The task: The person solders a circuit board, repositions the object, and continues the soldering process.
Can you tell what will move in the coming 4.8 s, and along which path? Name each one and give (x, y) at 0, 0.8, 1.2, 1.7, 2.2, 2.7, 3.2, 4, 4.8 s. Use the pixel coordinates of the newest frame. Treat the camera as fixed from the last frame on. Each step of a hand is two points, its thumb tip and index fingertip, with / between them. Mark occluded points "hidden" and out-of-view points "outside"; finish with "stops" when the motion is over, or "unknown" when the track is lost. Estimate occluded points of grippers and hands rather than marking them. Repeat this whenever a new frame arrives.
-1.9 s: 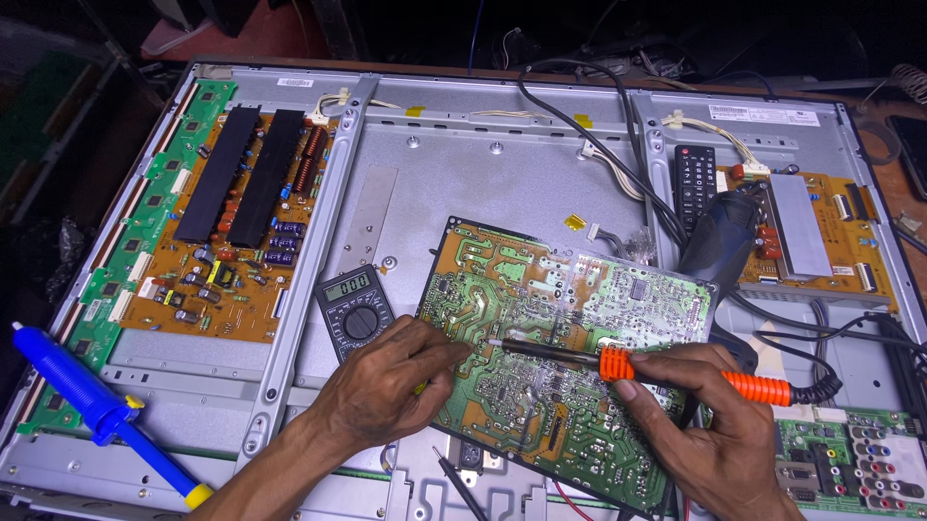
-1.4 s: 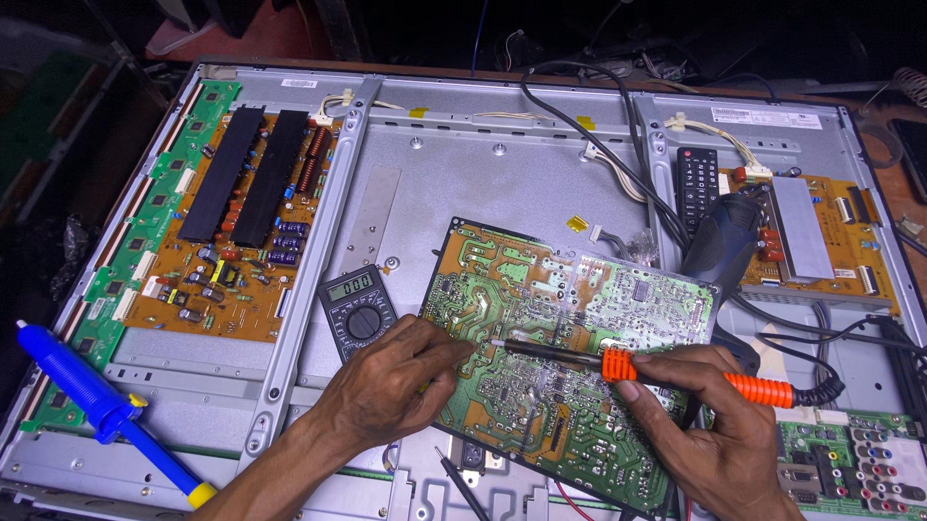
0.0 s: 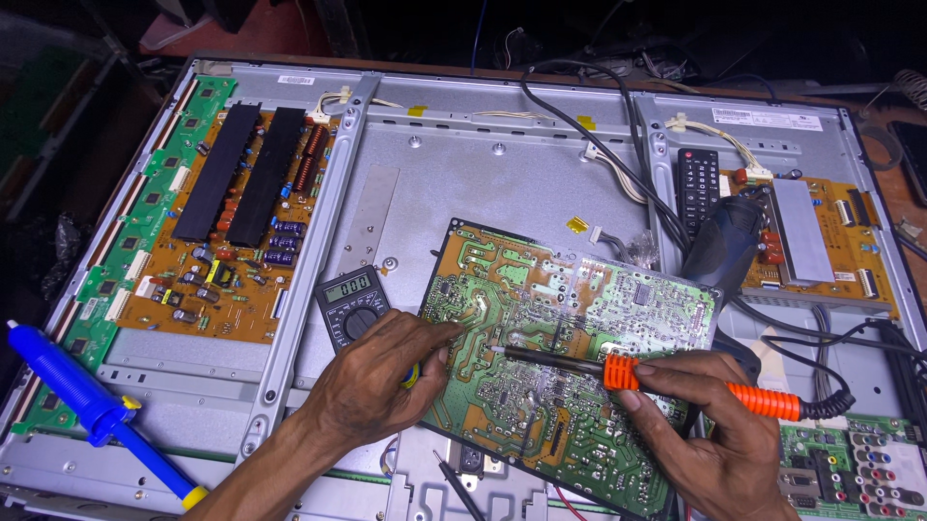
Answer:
orange-handled soldering iron: (621, 372) (653, 364) (663, 384) (665, 387) (661, 380) (664, 343) (639, 354) (645, 356) (623, 353)
small spool of solder wire: (411, 376) (391, 373) hidden hidden hidden hidden hidden (387, 358) (386, 353)
left hand: (442, 353)/(460, 327) (429, 344)/(443, 335) (580, 499)/(586, 472) (678, 502)/(690, 495) (522, 461)/(538, 460) (480, 485)/(493, 436) (422, 364)/(440, 365) (419, 342)/(435, 334) (411, 341)/(408, 344)
right hand: (626, 397)/(646, 378) (660, 388)/(690, 371) (666, 408)/(702, 397) (664, 414)/(704, 401) (663, 408)/(700, 392) (674, 373)/(704, 352) (643, 377)/(666, 356) (649, 377)/(676, 359) (629, 376)/(649, 359)

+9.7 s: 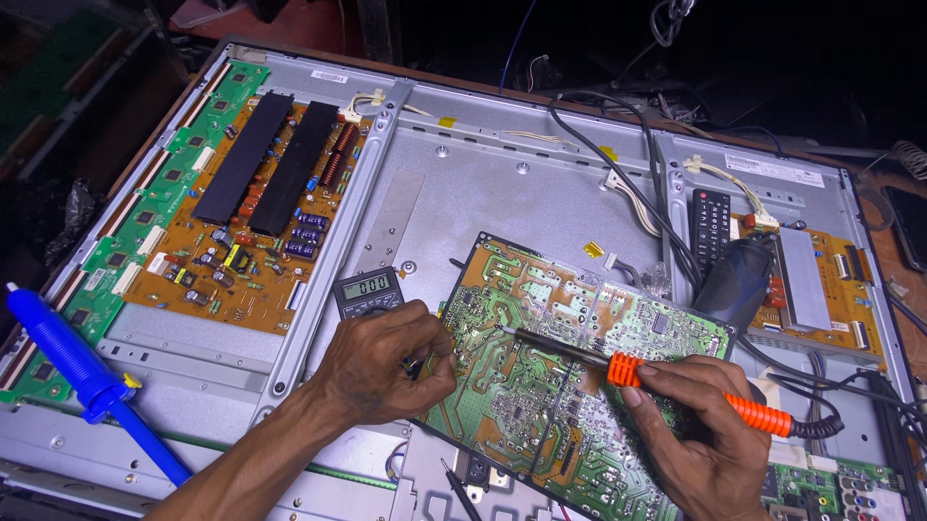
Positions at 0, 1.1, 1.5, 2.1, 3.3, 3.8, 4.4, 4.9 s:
small spool of solder wire: (416, 365) (404, 343) (404, 341) (398, 355) (404, 356) (404, 351) stops
left hand: (441, 357)/(440, 359) (442, 339)/(430, 342) (448, 325)/(441, 340) (440, 335)/(429, 345) (442, 353)/(439, 353) (441, 351)/(437, 351) stops

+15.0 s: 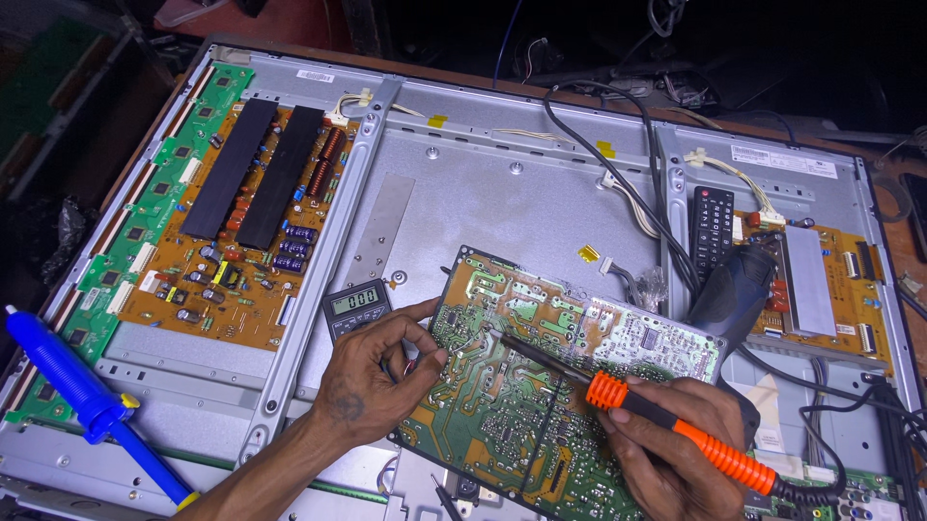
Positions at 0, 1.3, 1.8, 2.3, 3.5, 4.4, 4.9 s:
orange-handled soldering iron: (605, 394) (603, 395) (604, 398) (605, 398) (614, 404) (661, 403) (678, 391)
large green circuit board: (553, 395) (552, 396) (552, 394) (552, 395) (552, 394) (555, 395) (576, 407)
left hand: (442, 357)/(430, 365) (442, 353)/(434, 356) (442, 354)/(430, 358) (442, 356)/(428, 361) (442, 356)/(428, 361) (442, 354)/(427, 358) (422, 345)/(411, 358)
right hand: (612, 418)/(618, 412) (617, 420)/(613, 416) (614, 423)/(613, 417) (611, 420)/(612, 417) (621, 425)/(622, 428) (653, 421)/(683, 428) (677, 411)/(705, 412)

